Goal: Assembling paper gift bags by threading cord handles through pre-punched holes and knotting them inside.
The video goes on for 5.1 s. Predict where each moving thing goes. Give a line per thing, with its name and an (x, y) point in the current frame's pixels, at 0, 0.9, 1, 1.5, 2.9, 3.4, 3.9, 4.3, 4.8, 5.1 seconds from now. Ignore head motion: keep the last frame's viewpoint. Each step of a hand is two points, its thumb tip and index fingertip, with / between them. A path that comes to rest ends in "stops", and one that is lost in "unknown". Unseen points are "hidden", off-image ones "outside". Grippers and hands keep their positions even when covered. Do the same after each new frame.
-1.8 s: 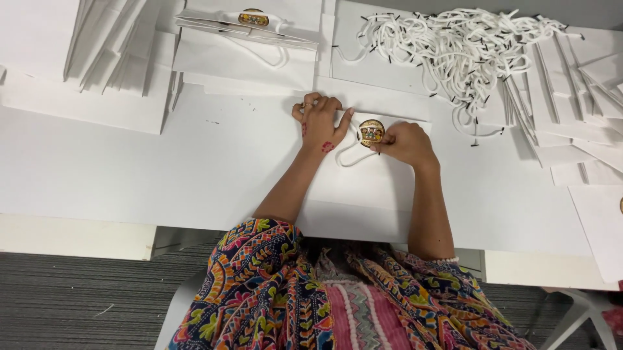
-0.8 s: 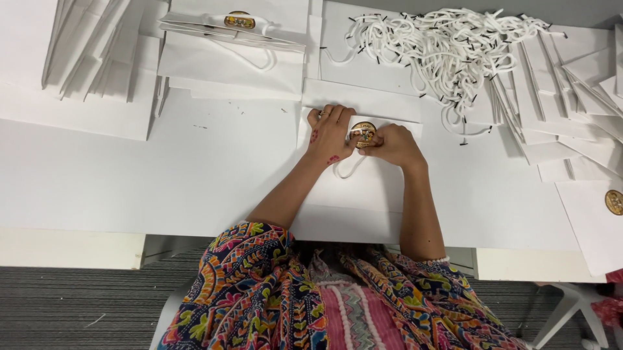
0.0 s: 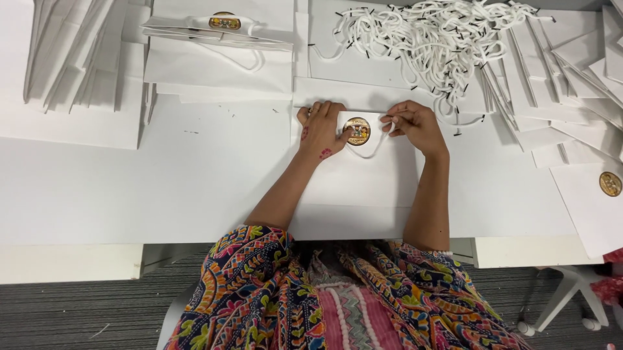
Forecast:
white cord handle with black tips: hidden hidden hidden hidden hidden hidden (375, 55) (370, 53) (369, 60) (360, 62)
left hand: (350, 132)/(343, 111) (350, 133)/(343, 111) (350, 133)/(343, 111) (347, 126)/(341, 124) (347, 124)/(337, 125) (347, 121)/(331, 112) (330, 106)/(323, 118) (326, 102)/(318, 124) (325, 118)/(331, 108) (326, 120)/(330, 118)
right hand: (394, 117)/(387, 117) (389, 126)/(391, 120) (389, 126)/(391, 120) (383, 126)/(390, 113) (389, 139)/(394, 137) (394, 103)/(400, 102) (373, 65)/(376, 55) (374, 59)/(379, 60) (384, 81)/(381, 69) (368, 88)/(368, 80)

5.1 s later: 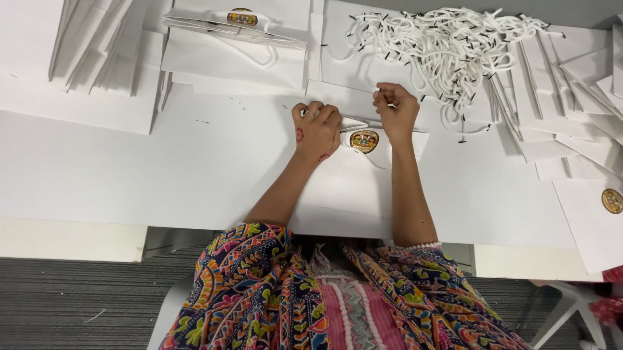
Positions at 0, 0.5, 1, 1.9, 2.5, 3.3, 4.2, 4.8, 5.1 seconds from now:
white paper gift bag with round logo: (355, 169) (356, 181) (355, 180) (369, 161) (375, 164) (352, 141) stops
white cord handle with black tips: (370, 68) (367, 66) (366, 65) (373, 74) (378, 81) (377, 66) stops
left hand: (334, 123)/(337, 121) (341, 137)/(341, 136) (345, 165)/(346, 141) (358, 140)/(357, 144) (368, 142)/(365, 149) (320, 109)/(319, 104) (322, 111)/(329, 105) (321, 112)/(325, 110) (321, 112)/(326, 110)
right hand: (377, 94)/(378, 86) (384, 94)/(385, 86) (384, 94)/(386, 86) (378, 110)/(378, 101) (391, 114)/(392, 105) (349, 87)/(349, 84) (337, 98)/(336, 98) (333, 110)/(340, 106) (332, 107)/(337, 100)

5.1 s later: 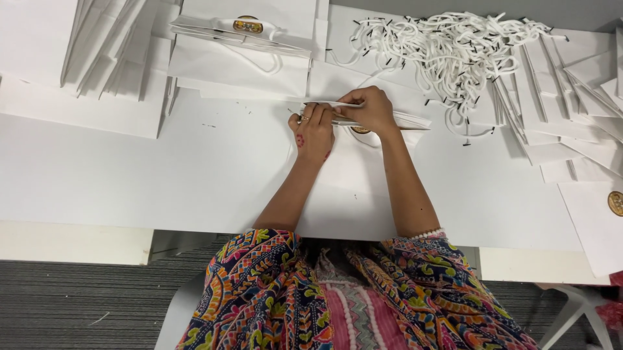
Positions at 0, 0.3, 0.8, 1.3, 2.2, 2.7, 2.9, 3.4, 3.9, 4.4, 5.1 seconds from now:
white cord handle with black tips: (380, 72) (379, 71) (378, 72) (376, 72) (369, 77) (376, 94) (383, 92) (393, 96) (392, 97) (382, 97) (369, 98)
left hand: (326, 117)/(331, 115) (326, 117)/(332, 116) (327, 118)/(332, 115) (326, 119)/(332, 115) (328, 124)/(332, 109) (334, 114)/(328, 124) (338, 121)/(333, 124) (357, 136)/(370, 116) (356, 137)/(371, 117) (360, 138)/(373, 118) (353, 140)/(370, 125)
right hand: (338, 111)/(342, 105) (344, 114)/(345, 101) (349, 110)/(350, 105) (354, 112)/(352, 108) (357, 83)/(354, 85) (389, 89)/(389, 85) (414, 71)/(414, 74) (424, 74)/(408, 87) (415, 87)/(414, 82) (391, 112)/(401, 92) (384, 101)/(388, 96)

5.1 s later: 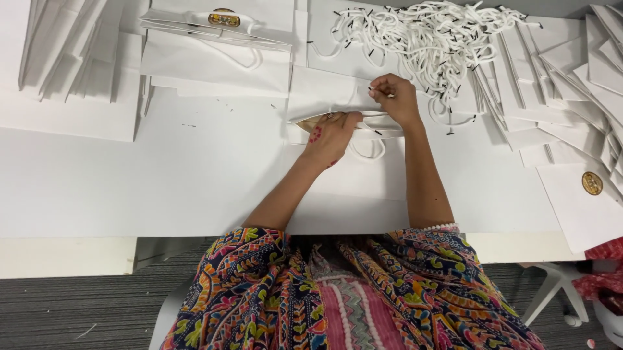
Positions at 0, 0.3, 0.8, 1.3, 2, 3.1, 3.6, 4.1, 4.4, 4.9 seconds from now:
white paper gift bag with round logo: (349, 152) (348, 152) (350, 152) (351, 153) (352, 152) (350, 153) (344, 145) (345, 147) (362, 119) (350, 82)
white cord handle with black tips: (355, 89) (358, 89) (372, 97) (374, 99) (383, 96) (392, 95) (382, 79) stops
left hand: (341, 133)/(357, 118) (358, 146)/(364, 120) (355, 134)/(360, 128) (354, 133)/(357, 132) (355, 132)/(360, 127) (353, 132)/(360, 126) (343, 119)/(353, 104) (348, 122)/(339, 98) (339, 109)/(323, 85) (334, 109)/(320, 98)
right hand: (371, 93)/(374, 87) (377, 87)/(377, 85) (390, 116)/(385, 112) (390, 119)/(383, 117) (382, 128)/(376, 120) (399, 95)/(399, 92) (414, 78)/(419, 73) (393, 107)/(412, 89) (424, 96)/(441, 81) (423, 93)/(437, 90)

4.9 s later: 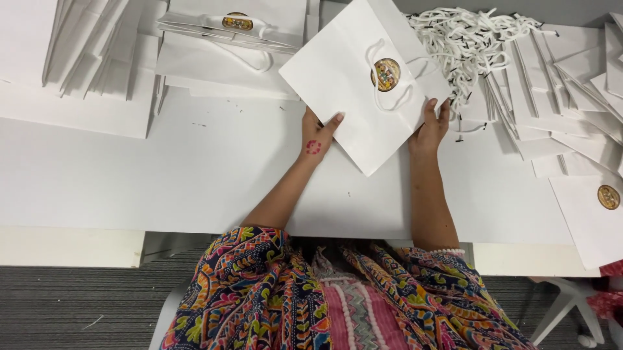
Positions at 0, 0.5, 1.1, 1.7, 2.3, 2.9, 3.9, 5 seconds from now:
white paper gift bag with round logo: (360, 86) (234, 39) (237, 44) (224, 8) stops
white paper gift bag with round logo: hidden hidden hidden hidden outside outside (613, 95) (458, 82)
left hand: (343, 112)/(330, 101) (263, 74)/(206, 88) (284, 82)/(220, 92) (346, 109)/(319, 74) (424, 136)/(423, 110) (429, 137)/(431, 113) (435, 138)/(438, 118) (384, 64)/(372, 42)
right hand: (433, 99)/(446, 97) (410, 99)/(418, 88) (397, 102)/(409, 90) (402, 102)/(412, 91) (514, 110)/(527, 100) outside (573, 123)/(611, 132) (494, 124)/(496, 113)

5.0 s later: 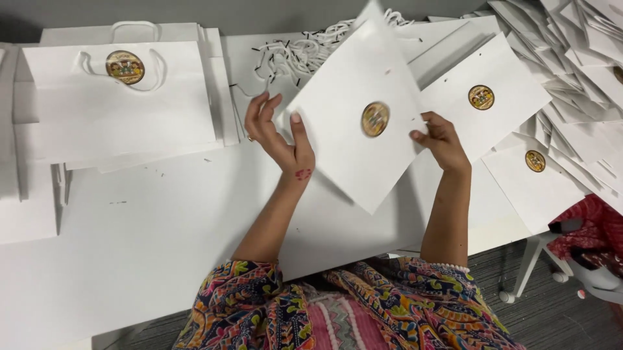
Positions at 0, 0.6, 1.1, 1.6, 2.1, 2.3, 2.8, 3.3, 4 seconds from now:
white paper gift bag with round logo: (356, 117) (285, 175) (277, 164) (279, 167) (282, 172) stops
bunch of white cords: (307, 53) (307, 53) (346, 35) (342, 36) (317, 55) (305, 64) (340, 39) (324, 53) (331, 66)
left hand: (289, 112)/(273, 95) (300, 157)/(278, 129) (295, 148)/(278, 121) (296, 148)/(280, 121) (298, 150)/(282, 124) (299, 149)/(282, 124) (298, 149)/(282, 124) (300, 147)/(282, 123) (300, 143)/(268, 122)
right hand: (414, 133)/(413, 122) (336, 114)/(333, 107) (359, 18)/(387, 21) outside unknown

